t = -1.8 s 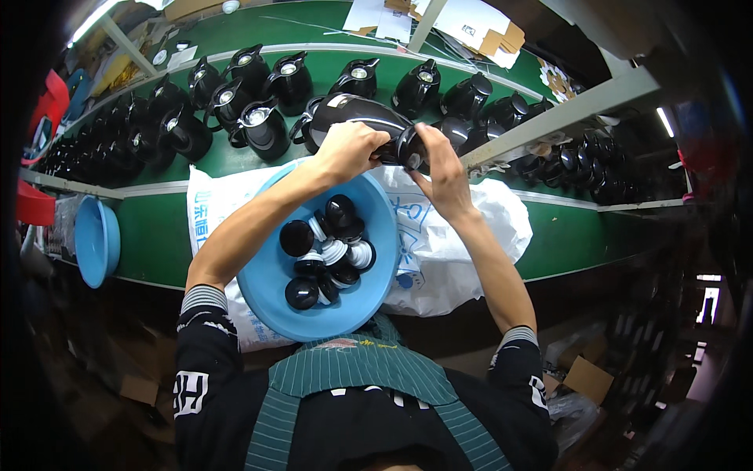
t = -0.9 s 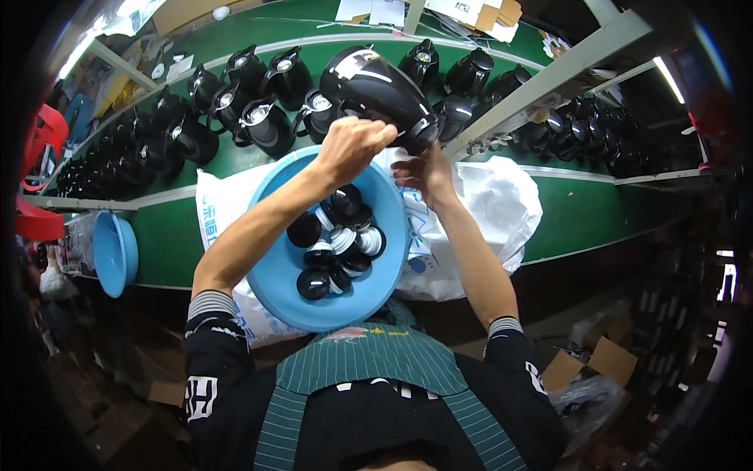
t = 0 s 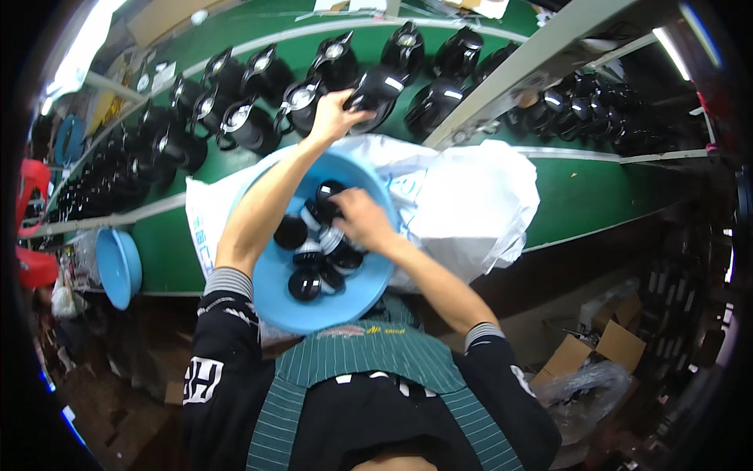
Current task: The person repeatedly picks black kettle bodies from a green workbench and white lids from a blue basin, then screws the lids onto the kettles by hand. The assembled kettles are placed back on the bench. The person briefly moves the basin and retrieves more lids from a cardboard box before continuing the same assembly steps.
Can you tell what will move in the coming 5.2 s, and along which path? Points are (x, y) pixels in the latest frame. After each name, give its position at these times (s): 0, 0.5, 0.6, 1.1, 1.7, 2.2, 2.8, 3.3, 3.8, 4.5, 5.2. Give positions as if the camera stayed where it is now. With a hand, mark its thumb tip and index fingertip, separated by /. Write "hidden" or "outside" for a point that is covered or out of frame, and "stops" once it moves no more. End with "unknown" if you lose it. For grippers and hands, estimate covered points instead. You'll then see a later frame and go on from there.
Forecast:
black kettle body: (374, 99) (364, 112) stops
black kettle body: (404, 52) (404, 52) (388, 51) (363, 18) (278, 108) (259, 132) (254, 145) (295, 86) (317, 79) (408, 70) (403, 78)
black kettle body: (335, 62) (335, 62) (335, 62) (335, 62) (335, 62) (335, 62) (335, 62) (335, 62) (335, 62) (335, 62) (352, 26)
black and white lid: (384, 84) (365, 100) stops
black and white lid: hidden (321, 209) (321, 217) (411, 107) (344, 134) (334, 131) (333, 135) (378, 121) (382, 141) (413, 47) (413, 63)
left hand: (372, 117)/(362, 106) (412, 82)/(386, 58) (405, 71)/(379, 67) (368, 48)/(355, 39) (285, 152)/(287, 141) (272, 145)/(283, 123) (280, 153)/(283, 129) (318, 146)/(314, 147) (337, 156)/(335, 156) (405, 62)/(395, 71) (354, 38)/(340, 29)
right hand: (339, 220)/(334, 200) (325, 208)/(312, 199) (322, 212)/(312, 204) (394, 136)/(438, 89) (354, 158)/(341, 122) (357, 143)/(329, 160) (359, 156)/(325, 157) (387, 123)/(376, 176) (391, 125)/(373, 133) (345, 237)/(333, 219) (365, 186)/(369, 145)

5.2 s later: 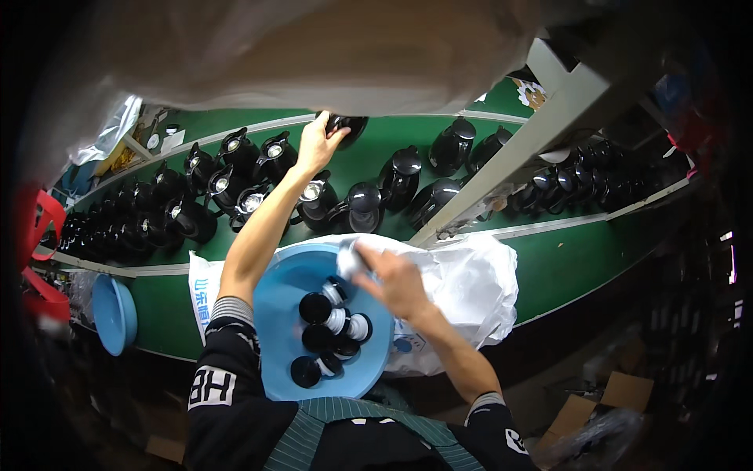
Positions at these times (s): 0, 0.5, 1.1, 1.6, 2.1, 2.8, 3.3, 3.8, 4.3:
black kettle body: (345, 126) (251, 216) (239, 251) (250, 217) (276, 188) (343, 144) (339, 154) stops
black kettle body: (316, 203) (316, 203) (316, 203) (316, 203) (316, 203) (316, 203) (301, 207) (232, 234) (246, 242)
black and white lid: (352, 261) (280, 229) (280, 277) (304, 249) (333, 232) (338, 125) (341, 137) stops
black and white lid: hidden hidden hidden hidden hidden (312, 287) (307, 284) (313, 185) (335, 216)
left hand: (347, 135)/(333, 125) (299, 235)/(289, 214) (281, 257)/(279, 238) (296, 241)/(294, 227) (313, 222)/(312, 222) (343, 147)/(331, 149) (308, 202)/(294, 204) (299, 222)/(287, 199) (305, 243)/(300, 218)
right hand: (359, 281)/(362, 243) (334, 223)/(328, 163) (344, 249)/(316, 219) (343, 246)/(345, 195) (334, 231)/(356, 185) (327, 316)/(310, 287) (312, 291)/(301, 273) (331, 210)/(327, 154) (352, 235)/(321, 198)

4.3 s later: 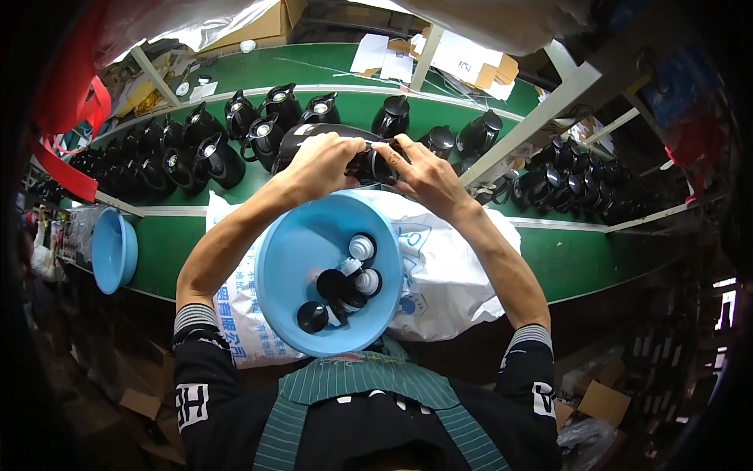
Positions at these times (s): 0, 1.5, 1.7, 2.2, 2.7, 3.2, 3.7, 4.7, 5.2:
black kettle body: (326, 151) (349, 142) stops
black kettle body: (295, 154) (295, 154) (295, 154) (295, 165) (256, 157) (251, 169) (269, 133) (312, 166) (319, 172)
black and white lid: (384, 162) (352, 124) stops
black and white lid: (361, 246) hidden hidden (353, 172) (300, 140) (292, 157) (312, 137) (309, 151) (308, 153)
black and white lid: hidden hidden hidden (365, 284) (365, 284) (365, 284) (365, 284) (362, 283) (379, 231)
left hand: (353, 181)/(354, 158) (360, 143)/(360, 150) (333, 151)/(328, 154) (310, 168)/(296, 161) (304, 172)/(297, 153) (292, 174)/(296, 153) (310, 159)/(308, 141) (313, 178)/(302, 168) (333, 127)/(320, 121)
right hand: (394, 183)/(379, 142) (353, 257)/(341, 242) (355, 255)/(349, 251) (341, 187)/(357, 161) (314, 161)/(328, 141) (342, 161)/(311, 154) (352, 124)/(350, 140) (363, 280)/(353, 251) (372, 247)/(389, 220)

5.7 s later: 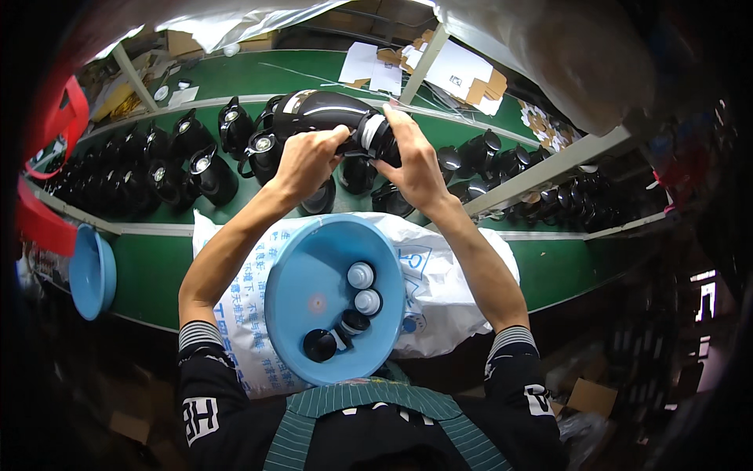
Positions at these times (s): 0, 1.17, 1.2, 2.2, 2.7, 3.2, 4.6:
black kettle body: (326, 120) (357, 106) (357, 108) (327, 141) stops
black kettle body: (266, 154) (266, 154) (266, 154) (260, 163) (234, 190) (249, 195) (236, 188)
black and white lid: (379, 137) (381, 152) (376, 153) (335, 125) stops
black and white lid: (361, 276) (361, 276) (361, 276) (358, 250) (232, 152) (268, 166) (298, 179)
left hand: (340, 158)/(340, 142) (350, 150)/(352, 146) (350, 147)/(351, 140) (268, 171)/(254, 169) (249, 210)/(239, 192) (260, 222)/(251, 205) (261, 212)/(257, 203)
right hand: (380, 159)/(388, 110) (393, 144)/(364, 167) (392, 149)/(362, 172) (355, 265)/(342, 225) (230, 179)/(216, 135) (262, 200)/(234, 151) (309, 190)/(311, 174)

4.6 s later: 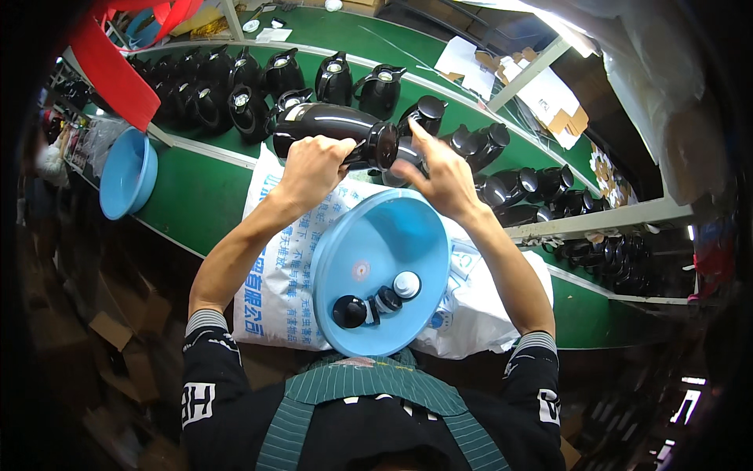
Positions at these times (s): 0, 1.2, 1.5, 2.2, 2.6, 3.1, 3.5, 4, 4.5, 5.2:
black kettle body: (329, 133) (364, 142) (363, 150) stops
black kettle body: (380, 92) (380, 92) (383, 94) (364, 87) (352, 89) (366, 74) (401, 68) (380, 88) (374, 98) (374, 98)
black kettle body: (296, 116) (296, 116) (296, 116) (296, 116) (296, 116) (296, 116) (296, 116) (296, 116) (302, 120) (281, 102)
black and white lid: (386, 146) (369, 122) stops
black and white lid: (406, 285) (404, 283) (424, 279) (411, 102) (406, 110) (429, 114) (420, 147) (386, 71) (381, 81) (381, 81)
black and white lid: (387, 299) (387, 299) (387, 299) (387, 299) (387, 299) (387, 299) (387, 299) (387, 299) (389, 294) (295, 75)
left hand: (345, 165)/(344, 155) (359, 139)/(341, 124) (377, 100)/(363, 84) (372, 134)/(373, 118) (366, 141)/(369, 125) (376, 128)/(377, 123) (376, 132)/(372, 130) (383, 102)/(368, 97) (310, 108)/(292, 93) (309, 126)/(294, 111)
right hand: (401, 159)/(405, 144) (403, 290)/(396, 275) (413, 289)/(425, 260) (404, 134)/(432, 86) (423, 141)/(406, 98) (412, 123)/(423, 118) (451, 128)/(402, 136) (405, 270)/(413, 254) (391, 309)/(391, 282) (320, 102)/(321, 77)

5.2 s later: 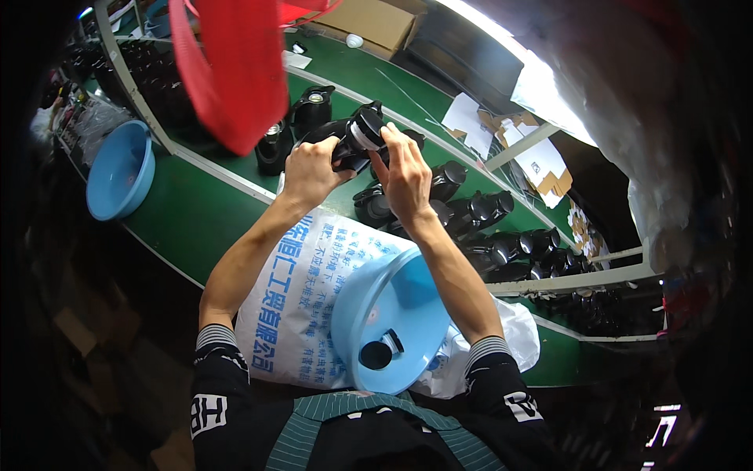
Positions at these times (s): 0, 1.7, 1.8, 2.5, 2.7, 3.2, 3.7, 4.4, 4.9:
black kettle body: (332, 146) (335, 155) (336, 154) (358, 142) (336, 164) (341, 178) (341, 178) hidden hidden
black kettle body: (373, 124) (373, 124) (373, 124) (373, 124) (373, 124) (378, 136) (409, 108) (411, 178) (429, 166)
black and white lid: (367, 128) (388, 169) (389, 169) (372, 139) (337, 143) hidden hidden hidden hidden
black and white lid: (376, 354) (376, 354) (376, 354) (376, 354) (376, 354) (383, 347) (496, 227) (465, 210) (475, 199)
left hand: (351, 175)/(338, 156) (350, 183)/(355, 167) (351, 184)/(356, 167) (354, 168)/(348, 150) (333, 172)/(326, 159) (379, 155)/(364, 146) (404, 132)/(389, 118) (393, 218)/(399, 201) (403, 200)/(409, 195)
right hand: (373, 156)/(384, 133) (396, 194)/(394, 168) (392, 206)/(385, 150) (444, 199)/(414, 210) (399, 345)/(411, 325) (389, 359)/(383, 336) (457, 249)/(488, 222) (440, 231)/(444, 177) (463, 191)/(454, 241)

